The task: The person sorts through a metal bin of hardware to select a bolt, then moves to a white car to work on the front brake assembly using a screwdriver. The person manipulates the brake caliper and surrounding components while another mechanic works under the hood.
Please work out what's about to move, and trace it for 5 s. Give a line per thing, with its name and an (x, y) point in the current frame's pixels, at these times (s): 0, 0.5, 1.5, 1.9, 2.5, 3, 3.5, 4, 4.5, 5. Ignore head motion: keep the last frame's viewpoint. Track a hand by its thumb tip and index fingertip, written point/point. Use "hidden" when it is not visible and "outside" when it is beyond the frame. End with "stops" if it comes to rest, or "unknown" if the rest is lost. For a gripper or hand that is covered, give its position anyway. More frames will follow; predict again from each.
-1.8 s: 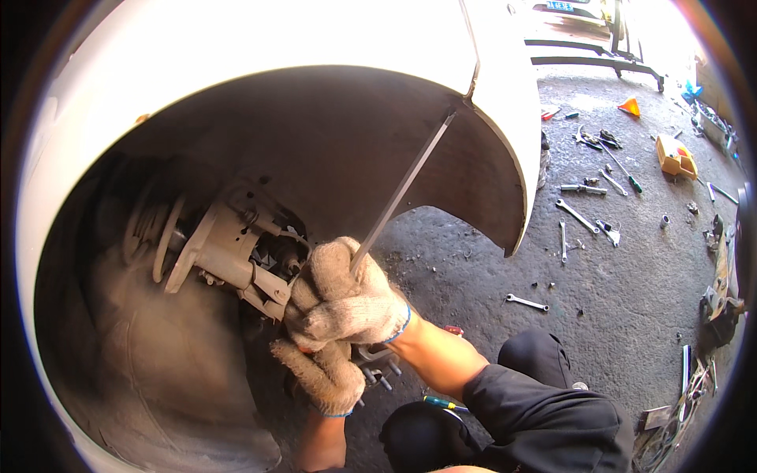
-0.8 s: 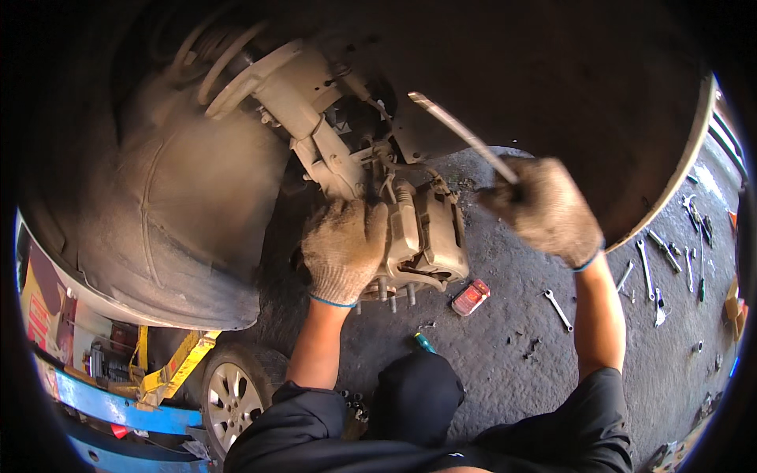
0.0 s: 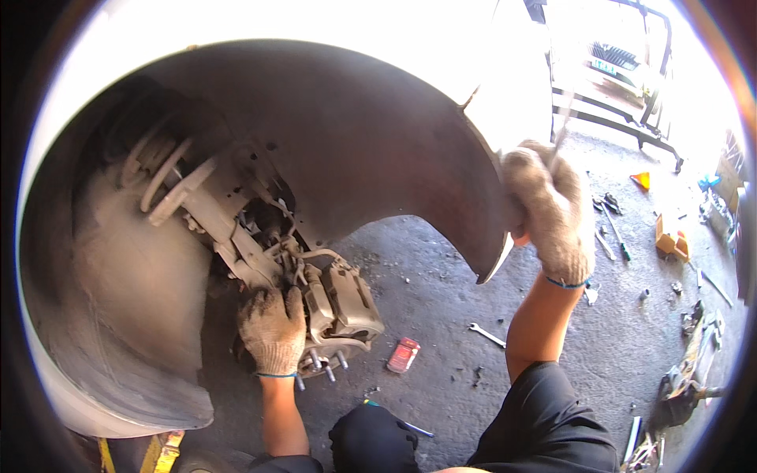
long screwdriver with orange handle: (554, 154) (514, 137) (563, 251) (625, 212) (589, 207) (607, 215) (615, 215) (573, 219) (564, 217) (589, 216)
left hand: (291, 295)/(280, 293) (291, 294)/(280, 300) (297, 297)/(286, 293) (288, 298)/(276, 291) (330, 301)/(323, 294) (472, 253)/(470, 251) (478, 251)/(477, 246) (481, 244)/(481, 228) (465, 206)/(457, 194) (463, 189)/(446, 161)
right hand: (520, 148)/(512, 175) (448, 119)/(456, 169) (586, 114)/(561, 185) (665, 129)/(639, 158) (654, 140)/(632, 160) (632, 175)/(622, 176) (594, 176)/(599, 170) (651, 151)/(643, 191) (630, 153)/(620, 190) (623, 173)/(633, 195)

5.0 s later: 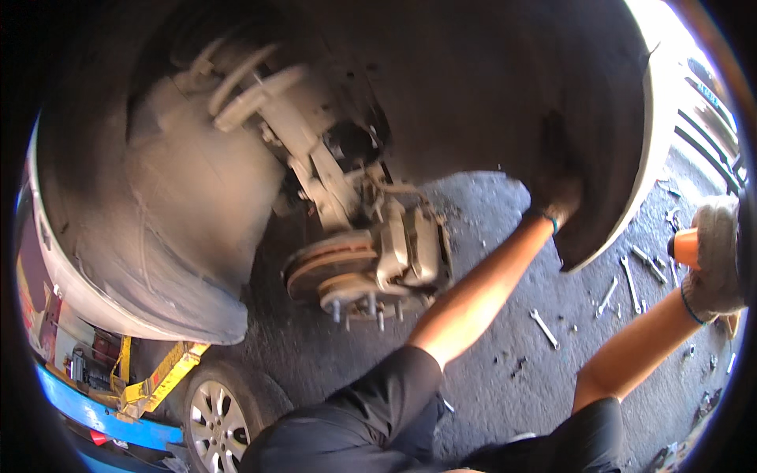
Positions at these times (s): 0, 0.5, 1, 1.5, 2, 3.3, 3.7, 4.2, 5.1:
long screwdriver with orange handle: (688, 246) (678, 224) (449, 189) (468, 221) (470, 181) (402, 91) (389, 65) (387, 56) (410, 108)
left hand: (570, 165)/(559, 130) (559, 185)/(555, 185) (371, 224)/(364, 221) (358, 229)/(357, 220) (358, 218)/(346, 229) (362, 223)/(352, 231) stops
right hand: (728, 216)/(730, 245) (644, 222)/(633, 233) (439, 202)/(448, 220) (465, 212)/(462, 213) (459, 187)/(456, 193) (405, 124)/(387, 112) (383, 80)/(369, 100) (376, 82)/(365, 88) (429, 130)/(425, 85)

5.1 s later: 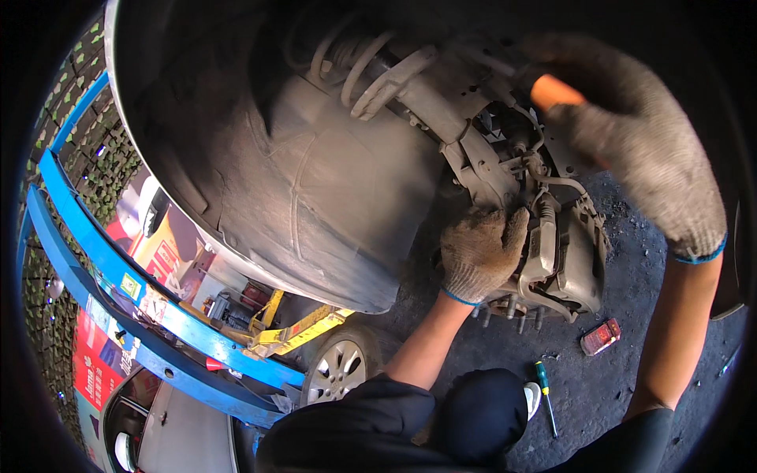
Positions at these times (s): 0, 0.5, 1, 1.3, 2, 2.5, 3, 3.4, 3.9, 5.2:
long screwdriver with orange handle: (544, 88) (636, 54) (651, 261) (664, 302) (663, 305) (668, 307) (716, 362) hidden hidden (672, 343)
left hand: (517, 218)/(506, 222) (516, 216)/(507, 221) (510, 216)/(501, 216) (497, 210)/(487, 213) (514, 222)/(503, 228) (521, 229)/(518, 228) (554, 233)/(532, 212) (559, 237)/(548, 209) (536, 252)/(537, 231) (509, 231)/(493, 228)
right hand: (568, 115)/(555, 57) (656, 126)/(651, 108) (648, 249)/(650, 265) (658, 300)/(666, 315) (658, 298)/(667, 316) (672, 306)/(674, 321) unknown

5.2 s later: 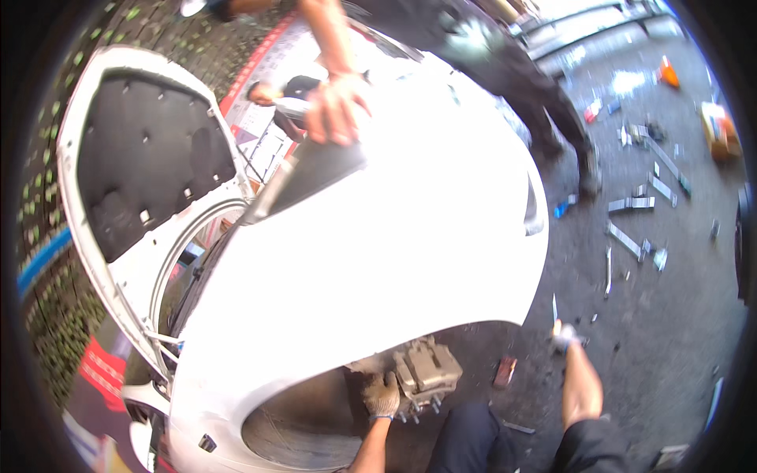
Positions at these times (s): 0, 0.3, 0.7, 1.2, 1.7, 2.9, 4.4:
long screwdriver with orange handle: (556, 322) (622, 407) (630, 404) (651, 395) hidden hidden hidden
left hand: (391, 371)/(384, 375) (418, 390)/(417, 388) (432, 461)/(437, 468) outside outside outside unknown
right hand: (550, 326)/(555, 334) (609, 422)/(615, 421) unknown

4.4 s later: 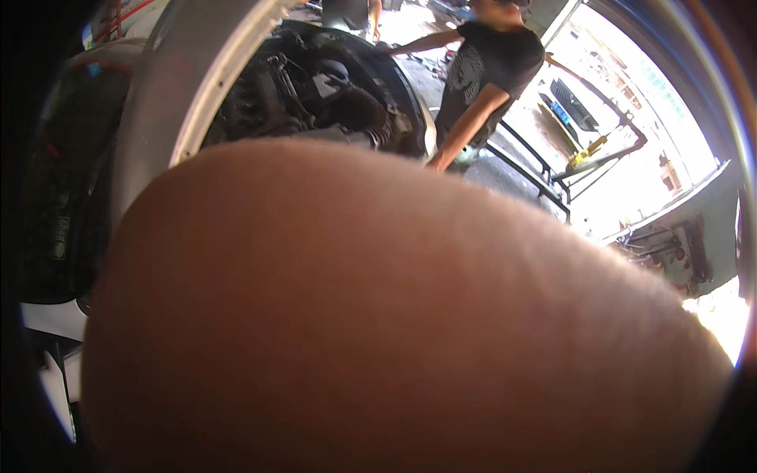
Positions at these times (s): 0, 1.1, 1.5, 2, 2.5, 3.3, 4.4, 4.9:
long screwdriver with orange handle: hidden hidden hidden (423, 402) (481, 329) (510, 268) (576, 234) (548, 188)
left hand: (481, 438)/(485, 422) (491, 439)/(495, 422) (496, 342)/(486, 329) (446, 292)/(445, 293) (472, 282)/(482, 278) (487, 225)/(497, 229) (446, 232)/(449, 233) (502, 146)/(503, 150)
right hand: (431, 389)/(428, 396) (428, 399)/(421, 406) (407, 407)/(405, 412) (427, 398)/(424, 402) (450, 345)/(452, 334) (489, 275)/(493, 276) (569, 232)/(568, 235) (548, 232)/(549, 233)

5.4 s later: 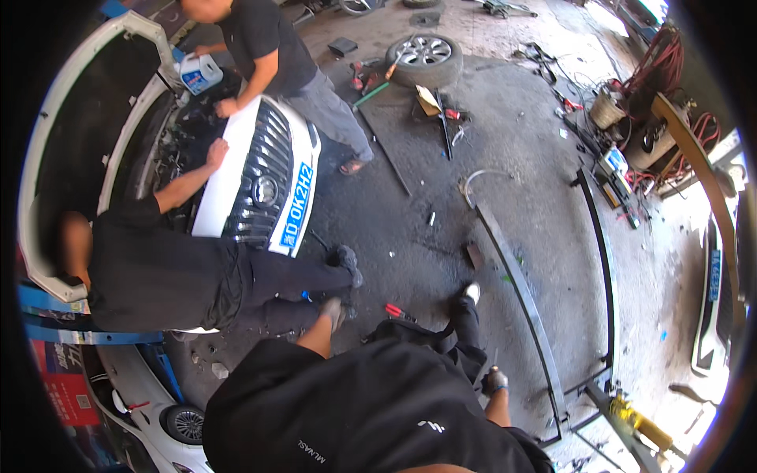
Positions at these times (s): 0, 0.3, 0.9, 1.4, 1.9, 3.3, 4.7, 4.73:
long screwdriver with orange handle: (494, 368) (550, 262) (518, 185) (494, 107) (469, 54) (403, 51) (280, 53) (283, 53)
left hand: (344, 301)/(343, 304) (350, 336)/(352, 335) (375, 195)/(376, 198) (379, 176)/(381, 176) (406, 178)/(409, 176) (299, 75)/(300, 72) (304, 75)/(304, 80) (306, 73)/(306, 79)
right hand: (484, 373)/(488, 378) (545, 262)/(546, 275) (516, 188)/(518, 195) (511, 136)/(519, 146) (463, 61)/(466, 61) (401, 54)/(402, 55) (283, 51)/(285, 51) (285, 52)/(287, 51)

